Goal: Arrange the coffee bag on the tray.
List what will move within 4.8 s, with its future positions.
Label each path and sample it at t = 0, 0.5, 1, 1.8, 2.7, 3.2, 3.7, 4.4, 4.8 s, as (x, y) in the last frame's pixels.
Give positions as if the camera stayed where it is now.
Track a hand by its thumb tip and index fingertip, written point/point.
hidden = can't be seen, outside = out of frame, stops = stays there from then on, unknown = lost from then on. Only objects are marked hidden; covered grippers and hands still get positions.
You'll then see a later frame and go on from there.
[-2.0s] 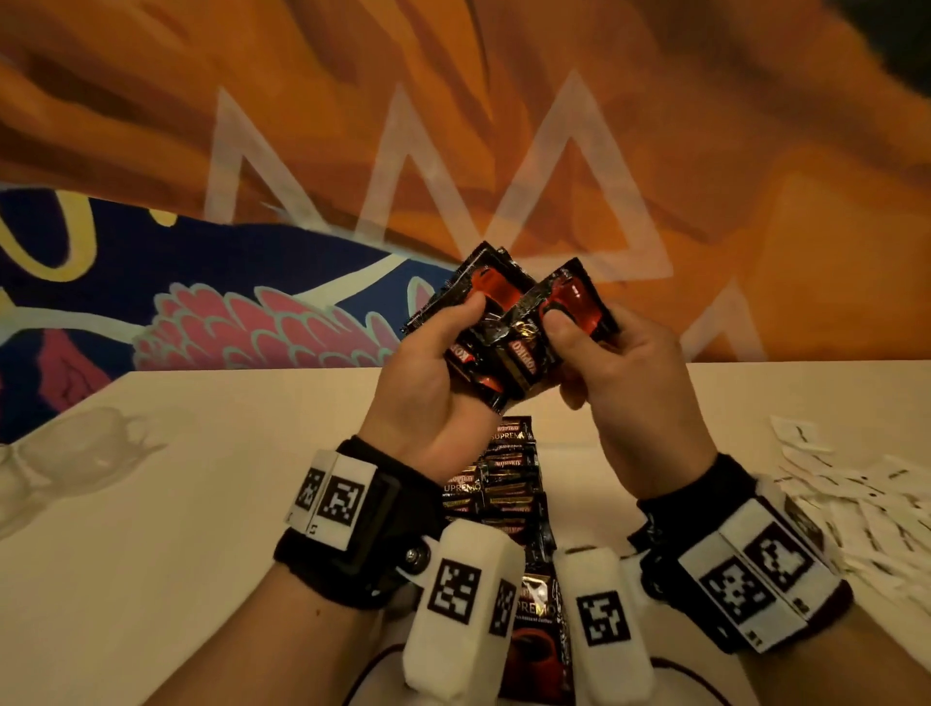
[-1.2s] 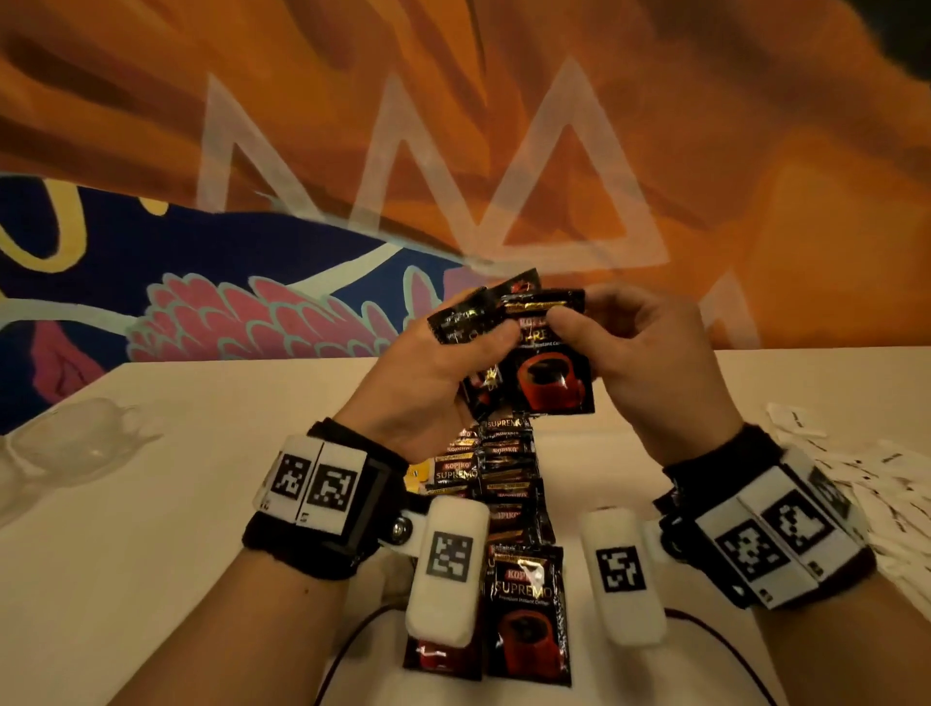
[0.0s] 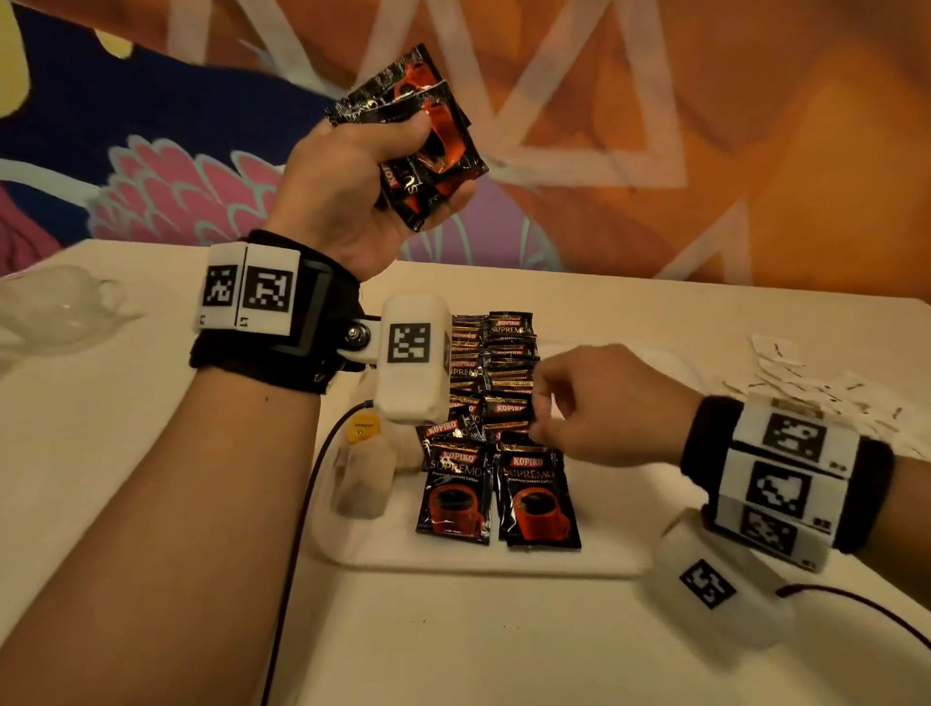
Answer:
bunch of black coffee sachets: (416, 135) (382, 121) (378, 121) (399, 146) (408, 173) (371, 162) (384, 172) (455, 246) (429, 311)
black coffee sachet: hidden hidden hidden hidden (507, 195) (508, 438) (464, 486) (462, 513) (462, 513)
black coffee sachet: hidden hidden hidden hidden hidden hidden hidden (514, 243) (539, 303)
left hand: (432, 140)/(420, 119) (400, 126)/(390, 108) (396, 124)/(386, 108) (417, 142)/(414, 127) (396, 132)/(408, 136) (353, 126)/(364, 135) (374, 135)/(381, 140) (486, 216)/(489, 214) (441, 300)/(459, 279)
right hand: (527, 424)/(539, 424) (445, 409)/(452, 402) (443, 443)/(460, 408) (461, 310)/(478, 308) (525, 208)/(543, 183) (453, 435)/(460, 409) (431, 453)/(463, 430) (483, 237)/(507, 173) (550, 298)/(572, 282)

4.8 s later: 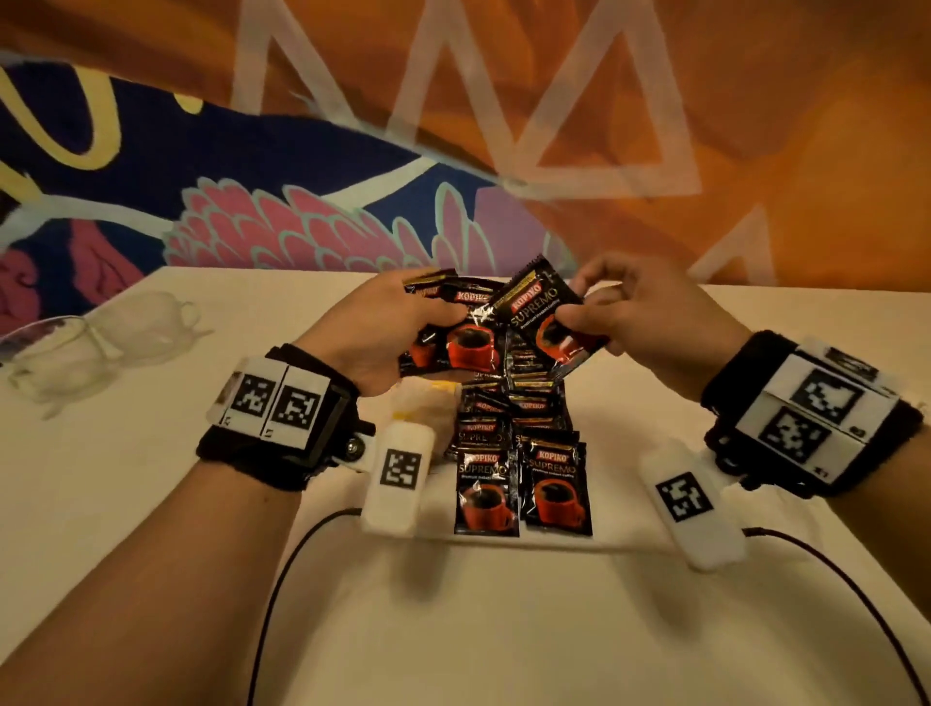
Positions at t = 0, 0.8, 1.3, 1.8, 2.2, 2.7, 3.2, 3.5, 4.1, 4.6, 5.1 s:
bunch of black coffee sachets: (454, 326) (439, 469) (484, 453) (508, 491) (507, 487) (503, 451) (495, 487) stops
black coffee sachet: (547, 317) (553, 489) (555, 495) (571, 499) (565, 495) (554, 461) (558, 491) stops
left hand: (464, 317)/(479, 298) (492, 456)/(465, 438) (500, 423)/(495, 399) (511, 442)/(506, 402) (482, 511)/(505, 407) (480, 473)/(509, 379) (466, 447)/(483, 378) (479, 455)/(506, 401) (491, 371)/(512, 361) (489, 392)/(476, 363) (466, 430)/(466, 368)
right hand: (557, 312)/(574, 299) (542, 486)/(551, 435) (558, 452)/(568, 408) (561, 479)/(566, 441) (525, 509)/(517, 419) (517, 469)/(515, 412) (561, 473)/(584, 443) (557, 468)/(573, 438) (569, 414)/(536, 371) (564, 394)/(558, 372) (568, 404)/(557, 380)

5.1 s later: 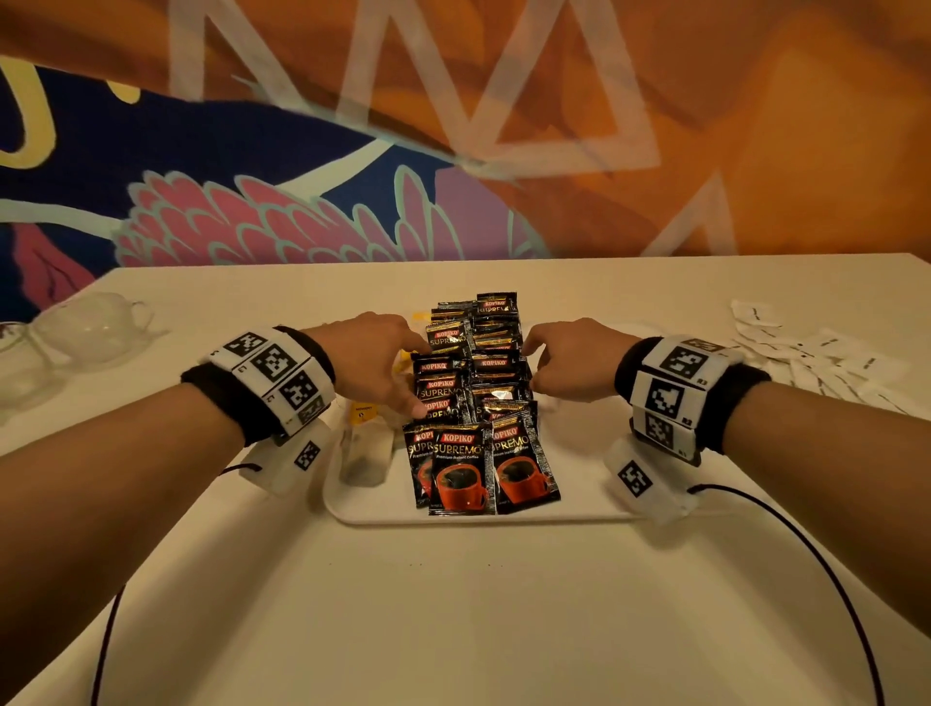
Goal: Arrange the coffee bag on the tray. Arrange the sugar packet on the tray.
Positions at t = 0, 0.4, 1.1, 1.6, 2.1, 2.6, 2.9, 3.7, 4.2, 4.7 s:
white sugar packet: hidden hidden hidden hidden hidden hidden hidden (768, 323) (760, 235) (634, 220)
white sugar packet: hidden hidden hidden hidden hidden hidden hidden (734, 366) (749, 277) (595, 276)
left hand: (429, 410)/(429, 349) (426, 454)/(440, 355) (464, 484)/(478, 422) (459, 467)/(476, 412) (448, 437)/(456, 403) (654, 302)/(645, 303) (781, 361)/(768, 327) (764, 342)/(779, 333) (807, 243)/(830, 183) (638, 228)/(657, 215)
right hand: (530, 377)/(520, 354) (501, 451)/(490, 389) (496, 460)/(519, 418) (501, 441)/(527, 409) (516, 427)/(531, 399) (701, 288)/(694, 292) (801, 279)/(802, 275) (798, 328)/(796, 298) (808, 243)/(795, 229) (674, 215)/(657, 209)

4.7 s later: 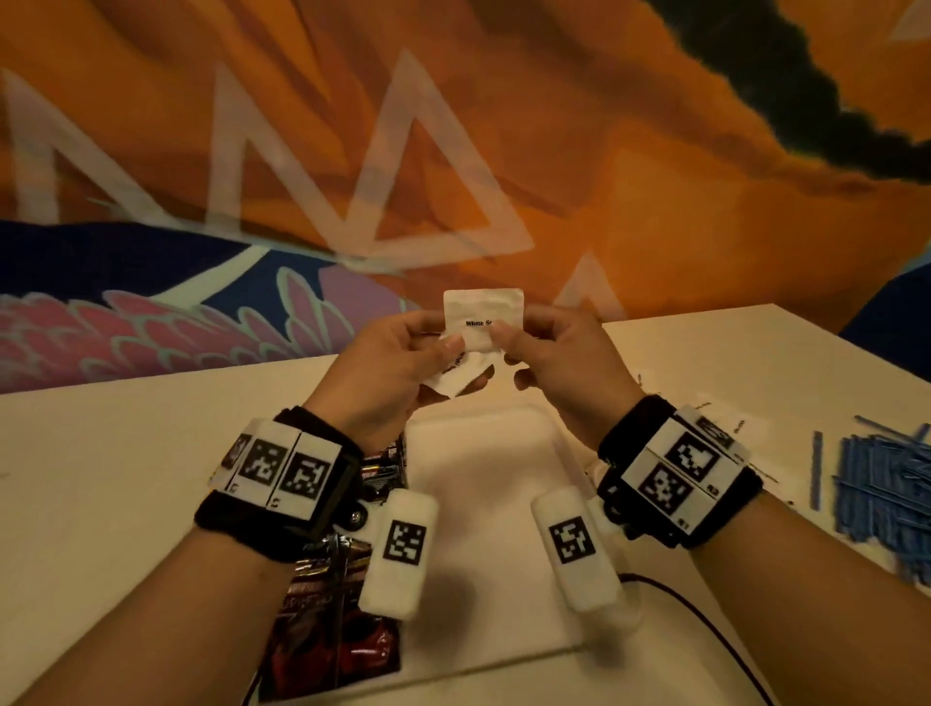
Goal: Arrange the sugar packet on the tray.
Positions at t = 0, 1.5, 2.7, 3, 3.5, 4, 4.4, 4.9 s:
white sugar packet: (483, 317) (423, 417) stops
white sugar packet: (457, 374) (370, 330) (461, 414) stops
bunch of white sugar packets: hidden hidden hidden hidden hidden hidden (623, 410) (512, 322)
left hand: (458, 340)/(478, 325) (303, 327)/(296, 331) (285, 309)/(283, 312) (411, 322)/(414, 328) (704, 452)/(637, 435) (686, 466)/(651, 450) (643, 400)/(624, 375) (526, 305)/(521, 303)
right hand: (494, 323)/(479, 318) (360, 340)/(359, 333) (484, 382)/(502, 380) (614, 348)/(626, 351) (698, 378)/(703, 389) (728, 395)/(736, 405) (673, 388)/(676, 394) (525, 322)/(526, 314)

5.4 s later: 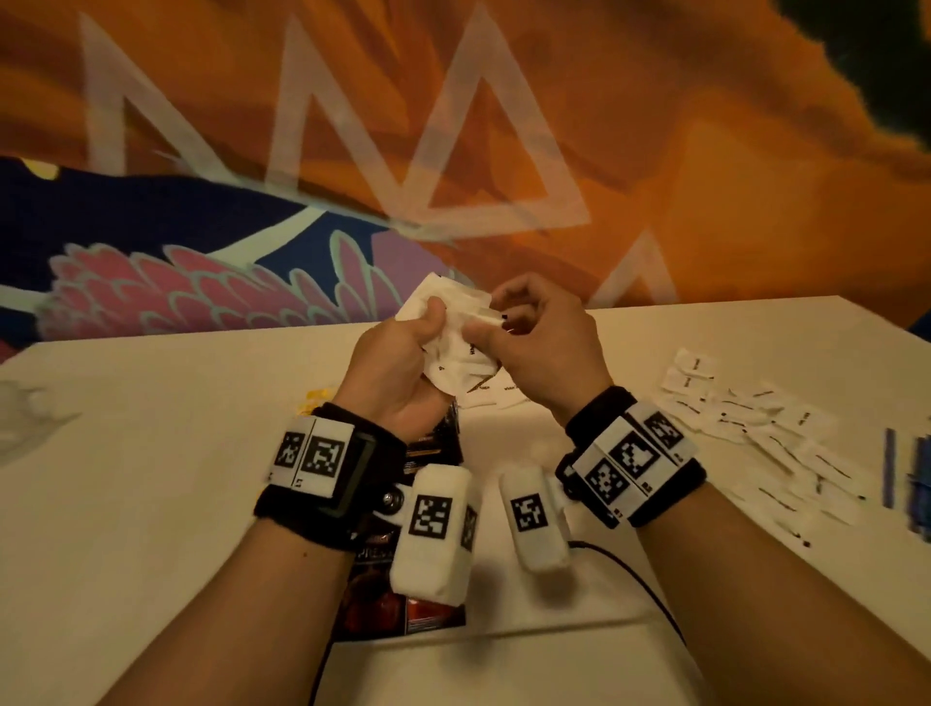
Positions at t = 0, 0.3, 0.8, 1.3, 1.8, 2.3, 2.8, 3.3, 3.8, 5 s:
bunch of white sugar packets: (448, 332) (408, 337) (409, 317) (373, 317) (382, 317) (427, 334) (417, 333) (399, 334) (409, 337) hidden
white sugar packet: (474, 338) (472, 305) (487, 327) (476, 394) stops
white sugar packet: hidden hidden hidden hidden hidden (454, 325) (472, 329) (521, 397) (514, 401) (510, 397)
left hand: (439, 305)/(472, 303) (413, 335)/(423, 279) (430, 290)/(430, 306) (361, 307)/(384, 273) (375, 316)/(387, 264) (455, 313)/(454, 308) (436, 308)/(439, 312) (397, 308)/(407, 303) (403, 325)/(419, 308) (440, 316)/(439, 321)
right hand: (460, 324)/(487, 313) (481, 311)/(504, 305) (508, 327)/(515, 328) (489, 385)/(501, 392) (488, 370)/(512, 378) (470, 334)/(477, 323) (478, 330)/(487, 324) (516, 392)/(528, 388) (517, 387)/(541, 384) (477, 331)/(479, 331)

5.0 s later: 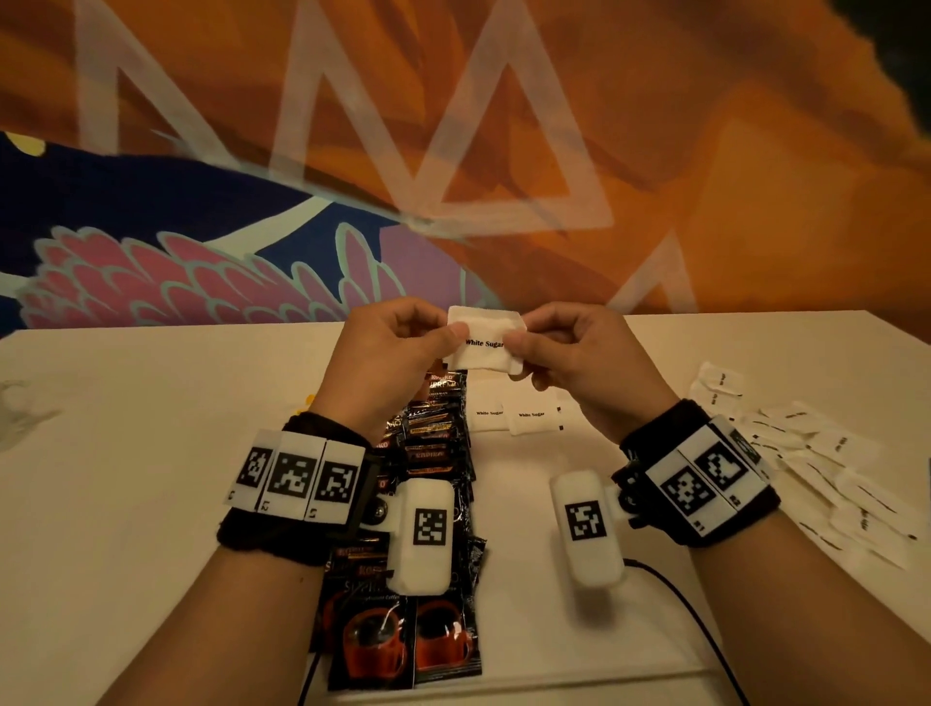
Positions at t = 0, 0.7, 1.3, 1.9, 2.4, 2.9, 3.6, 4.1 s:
white sugar packet: (484, 339) (494, 422) (492, 427) (492, 427) (492, 427) (492, 427) (492, 427) hidden
white sugar packet: hidden hidden (450, 362) (476, 341) (492, 337) (532, 382) (531, 417) hidden
left hand: (462, 322)/(462, 328) (422, 315)/(428, 309) (448, 351)/(464, 292) (462, 328)/(459, 327) (476, 328)/(469, 332) (431, 300)/(432, 320) (428, 295)/(430, 311) (724, 346)/(691, 351)
right hand: (502, 341)/(505, 340) (501, 418)/(514, 422) (455, 353)/(468, 371) (475, 350)/(491, 341) (478, 345)/(489, 339) (531, 379)/(544, 379) (528, 415)/(554, 407) (776, 294)/(771, 311)

